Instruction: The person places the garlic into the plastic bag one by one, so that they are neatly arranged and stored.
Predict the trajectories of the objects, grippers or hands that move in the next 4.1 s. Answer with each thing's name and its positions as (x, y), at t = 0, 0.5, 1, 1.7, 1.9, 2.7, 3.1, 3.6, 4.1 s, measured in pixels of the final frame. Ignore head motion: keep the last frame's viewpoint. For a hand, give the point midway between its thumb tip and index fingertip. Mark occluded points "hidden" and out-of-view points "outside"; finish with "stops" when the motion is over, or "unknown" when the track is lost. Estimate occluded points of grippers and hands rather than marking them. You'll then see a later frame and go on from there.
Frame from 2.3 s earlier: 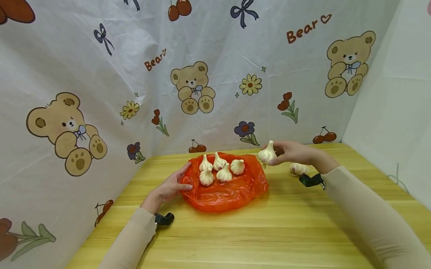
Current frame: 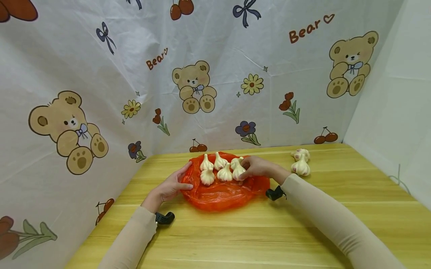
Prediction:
right hand: (242, 175) (244, 172) (250, 166) (276, 153) (285, 150) (310, 153) (307, 160) (305, 164) (304, 164)

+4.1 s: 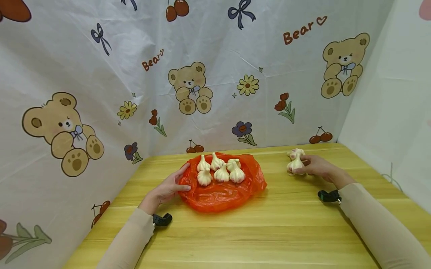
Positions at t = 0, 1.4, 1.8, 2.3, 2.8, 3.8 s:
white garlic bulb: (296, 166) (291, 157) (280, 153) (265, 153) (243, 157) (217, 176)
right hand: (300, 164) (292, 157) (281, 153) (265, 156) (243, 160) (222, 181)

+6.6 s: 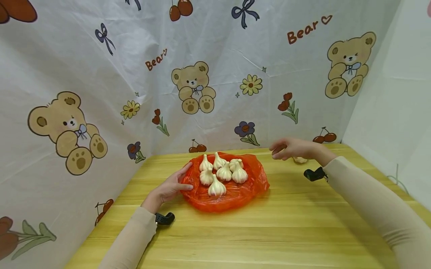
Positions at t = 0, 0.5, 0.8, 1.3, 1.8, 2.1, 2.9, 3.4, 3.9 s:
white garlic bulb: (300, 159) (300, 159) (300, 159) (300, 159) (300, 159) (301, 156) (300, 153) (296, 151) (290, 148)
right hand: (275, 155) (282, 149) (288, 145) (296, 143) (297, 150) (299, 154) (297, 152) (295, 149) (291, 147)

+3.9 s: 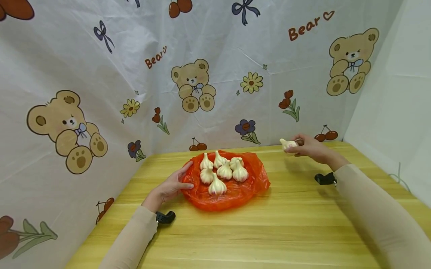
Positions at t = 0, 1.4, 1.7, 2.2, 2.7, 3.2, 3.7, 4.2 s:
white garlic bulb: (290, 146) (257, 154) (250, 159) (241, 167) (236, 174) (234, 179) (234, 184) (235, 185)
right hand: (292, 146) (258, 156) (250, 162) (243, 170) (239, 177) (237, 183) (238, 189) (243, 176)

